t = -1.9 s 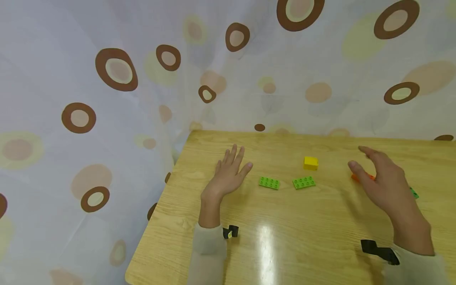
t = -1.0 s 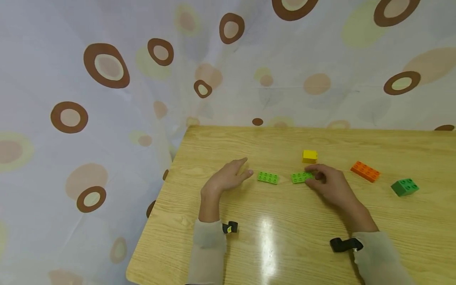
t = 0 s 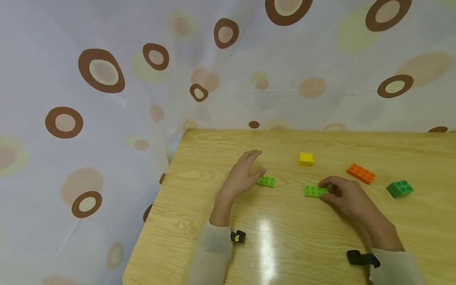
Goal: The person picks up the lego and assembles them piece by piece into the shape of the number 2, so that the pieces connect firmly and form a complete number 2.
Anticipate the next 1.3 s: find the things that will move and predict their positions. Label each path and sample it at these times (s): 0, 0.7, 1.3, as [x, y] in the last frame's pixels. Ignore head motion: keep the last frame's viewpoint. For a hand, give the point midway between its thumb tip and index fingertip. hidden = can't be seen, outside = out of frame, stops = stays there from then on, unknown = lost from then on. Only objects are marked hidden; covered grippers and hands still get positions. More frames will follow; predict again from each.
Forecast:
light green flat lego plate: [316, 192] [324, 194] [324, 194]
left hand: [268, 160] [315, 157] [316, 160]

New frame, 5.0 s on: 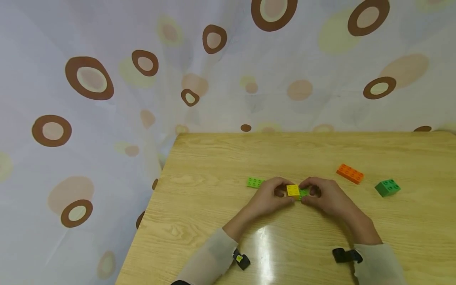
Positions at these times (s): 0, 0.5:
right hand: [303, 191] [344, 162]

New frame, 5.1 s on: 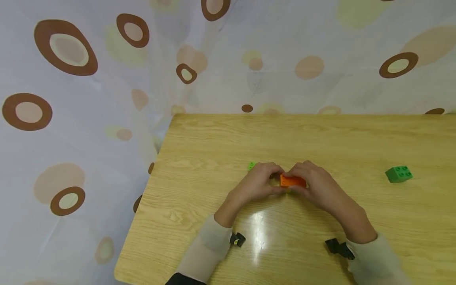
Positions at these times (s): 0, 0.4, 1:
right hand: [289, 182] [291, 181] [317, 164]

